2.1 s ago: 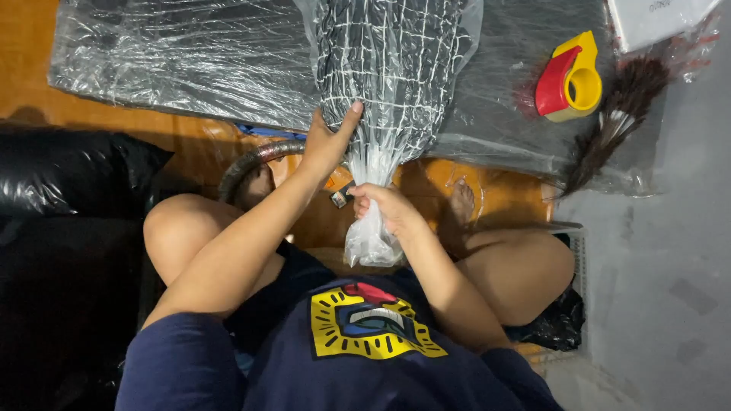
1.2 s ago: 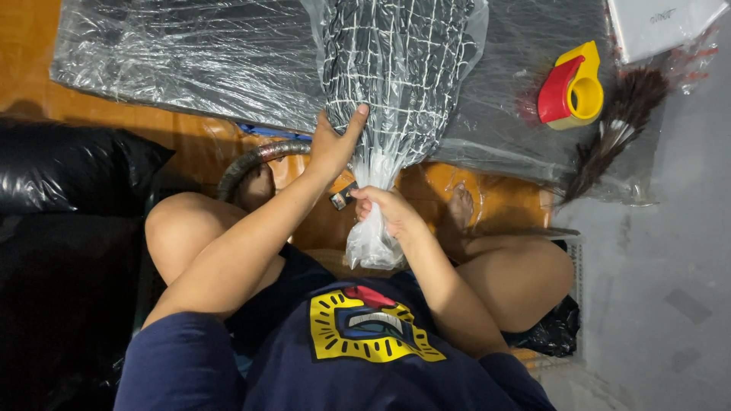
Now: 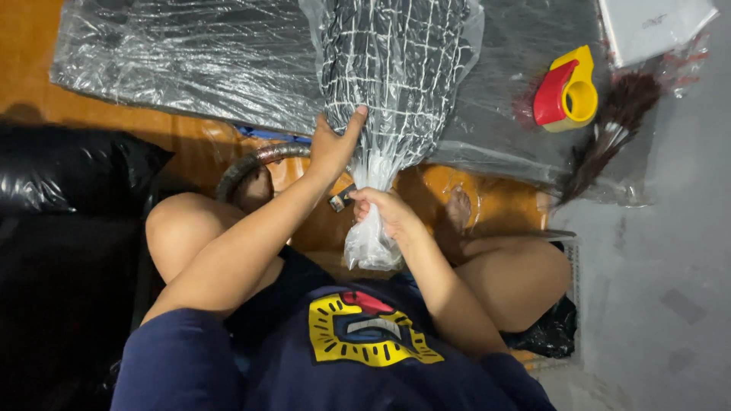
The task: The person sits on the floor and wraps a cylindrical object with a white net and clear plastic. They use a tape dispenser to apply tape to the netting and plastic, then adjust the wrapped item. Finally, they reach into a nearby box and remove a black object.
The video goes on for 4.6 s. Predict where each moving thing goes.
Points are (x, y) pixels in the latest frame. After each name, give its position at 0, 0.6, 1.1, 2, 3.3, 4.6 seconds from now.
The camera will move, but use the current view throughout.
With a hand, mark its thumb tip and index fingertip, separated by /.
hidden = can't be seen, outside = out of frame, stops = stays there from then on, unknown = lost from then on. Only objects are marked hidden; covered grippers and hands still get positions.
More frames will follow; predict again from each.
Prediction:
gray vacuum hose with white nozzle: (272, 153) (270, 153) (276, 154) (280, 156) (292, 160) (277, 171)
left hand: (365, 110)/(330, 117) (365, 107)/(328, 114) (352, 94)/(331, 104) (407, 187)/(368, 179) (378, 205)/(363, 191) (371, 193)/(363, 181)
right hand: (351, 195)/(365, 205) (352, 194)/(365, 201) (360, 182)/(378, 197) (349, 182)/(359, 188) (346, 170)/(356, 191) (359, 125)/(353, 133)

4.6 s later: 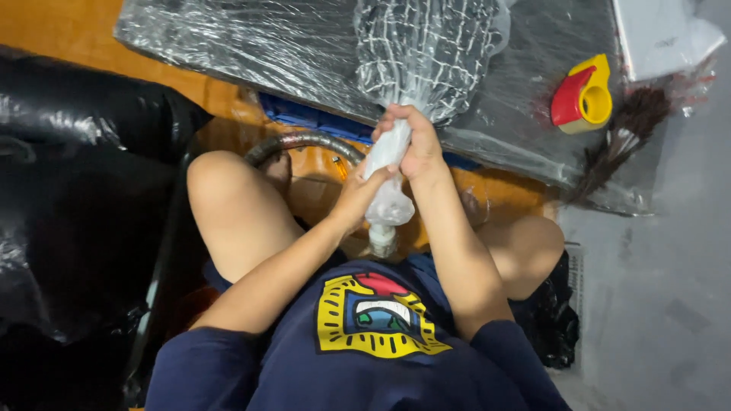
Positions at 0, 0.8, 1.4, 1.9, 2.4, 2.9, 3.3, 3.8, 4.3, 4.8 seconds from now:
black grid-patterned bolster in clear plastic bag: (425, 55) (490, 44) (476, 62) (472, 65) (462, 45) (461, 38) (447, 75) (473, 146) (464, 132) (469, 140)
gray vacuum hose with white nozzle: (314, 138) (329, 149) (333, 143) (331, 139) (339, 142) (340, 151) (369, 201) stops
left hand: (402, 164)/(392, 157) (324, 193)/(372, 206) (404, 215)/(393, 214) (416, 192)/(408, 202) (479, 191)/(470, 184) (498, 174)/(498, 161) (395, 226)/(383, 218) (226, 341)/(215, 335) (244, 376)/(227, 410) (234, 409)/outside
right hand: (393, 106)/(386, 113) (451, 82)/(459, 93) (457, 96)/(450, 96) (453, 96)/(449, 95) (429, 102)/(434, 105) (432, 112)/(441, 111) (447, 117)/(463, 119) (455, 107)/(465, 109) (451, 114)/(461, 115) (452, 111)/(467, 114)

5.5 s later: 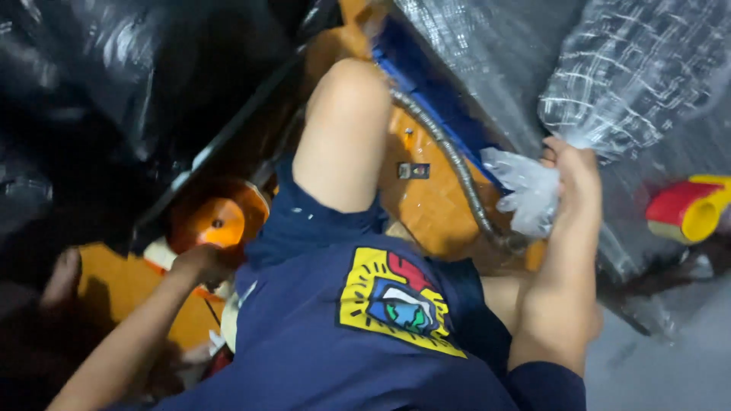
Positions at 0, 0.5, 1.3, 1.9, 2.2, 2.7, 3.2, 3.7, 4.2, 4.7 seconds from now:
black grid-patterned bolster in clear plastic bag: (628, 74) (645, 76) (678, 18) (603, 52) (613, 58) (627, 60) (599, 59) (575, 85) (567, 87) (555, 96)
left hand: (231, 279)/(222, 285) (575, 70)/(527, 79) (647, 151)/outside (577, 172)/(634, 131) (568, 79)/(528, 45) (623, 60)/(572, 33) (572, 153)/(628, 120) (525, 139)/(503, 128) (520, 154)/(515, 152) (499, 168)/(494, 161)
right hand: (546, 140)/(556, 142) (557, 137)/(556, 136) (550, 132)/(545, 140) (500, 167)/(499, 173) (524, 159)/(543, 165) (541, 151)/(549, 156) (502, 144)/(517, 124) (503, 149)/(507, 145) (507, 157)/(515, 139) (496, 175)/(512, 168)

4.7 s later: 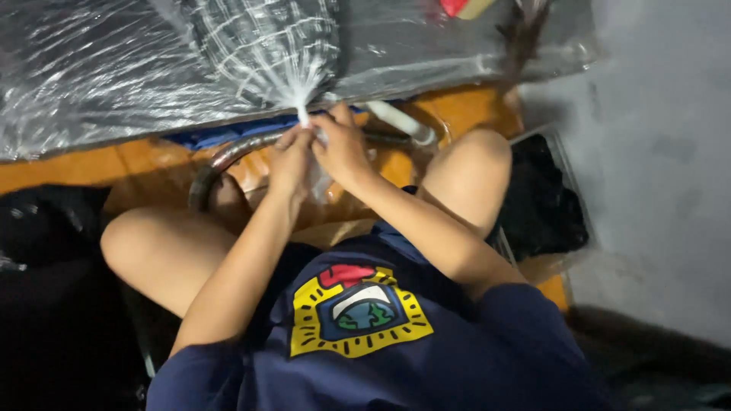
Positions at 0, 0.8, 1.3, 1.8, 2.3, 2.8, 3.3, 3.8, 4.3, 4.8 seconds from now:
black grid-patterned bolster in clear plastic bag: (268, 48) (269, 38) (261, 29) (256, 17) (256, 15) (276, 41) (256, 53) (279, 46) (279, 48) (272, 51)
red and yellow tape dispenser: (463, 6) (463, 6) (463, 6) outside outside (383, 78) (339, 110) (345, 108) (339, 111) (345, 114)
left hand: (315, 129)/(312, 125) (308, 120)/(314, 117) (312, 114)/(312, 117) (300, 119)/(313, 127) (298, 118)/(310, 119) (303, 119)/(317, 124) (259, 112)/(305, 112) (289, 116)/(304, 113) (296, 114)/(310, 120) (288, 112)/(304, 118)
right hand: (314, 140)/(313, 124) (303, 135)/(307, 130) (309, 175)/(305, 143) outside outside (415, 78)/(391, 67) (354, 106)/(354, 105) (359, 101)/(358, 101) (354, 106)/(352, 107) (352, 111)/(358, 110)

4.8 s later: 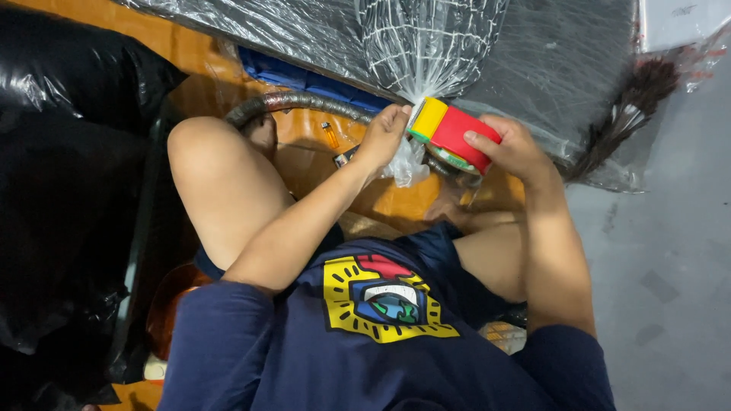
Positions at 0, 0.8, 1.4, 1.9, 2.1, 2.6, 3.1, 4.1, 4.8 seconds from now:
red and yellow tape dispenser: (453, 135) (486, 161) (478, 164) (450, 160) (433, 181) (567, 90) (583, 59) (588, 73) (588, 73)
left hand: (408, 107)/(415, 119) (403, 106)/(407, 120) (402, 107)/(406, 122) (402, 111)/(406, 129) (400, 106)/(398, 124) (395, 107)/(392, 125) (393, 112)/(393, 127) (395, 111)/(399, 126) (394, 116)/(397, 133)
right hand: (467, 137)/(470, 139) (495, 158)/(502, 163) (482, 165)/(495, 172) (449, 163)/(466, 167) (423, 182)/(442, 177) (571, 103)/(576, 104) (560, 81)/(599, 64) (422, 137)/(420, 131) (365, 108)/(359, 98)

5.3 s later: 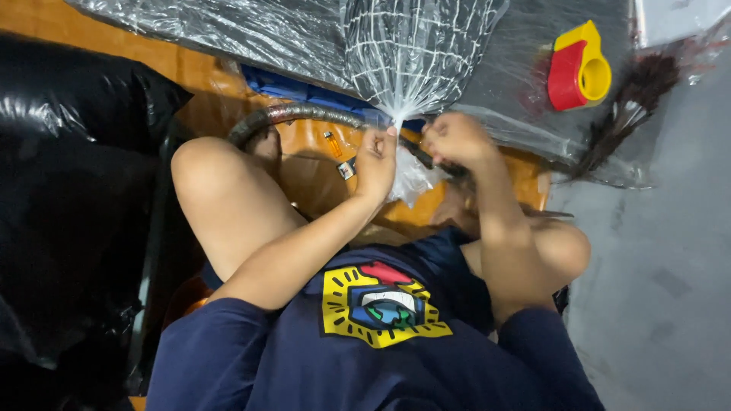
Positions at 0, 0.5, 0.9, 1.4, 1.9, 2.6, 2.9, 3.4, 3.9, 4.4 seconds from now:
black grid-patterned bolster in clear plastic bag: (416, 55) (419, 50) (425, 60) (426, 66) (429, 65) (428, 68) (427, 68) (427, 63) (429, 52) (429, 48)
left hand: (389, 131)/(391, 140) (394, 136)/(393, 134) (416, 142)/(417, 137) (420, 144)/(424, 144) (432, 146)/(426, 140) stops
right hand: (424, 132)/(428, 143) (402, 121)/(403, 121) (441, 135)/(443, 131) (443, 146)/(440, 147) (448, 147)/(448, 144) (454, 146)/(464, 128) (455, 145)/(448, 138) (441, 148)/(440, 140) (439, 146)/(441, 135) (436, 149)/(432, 142)

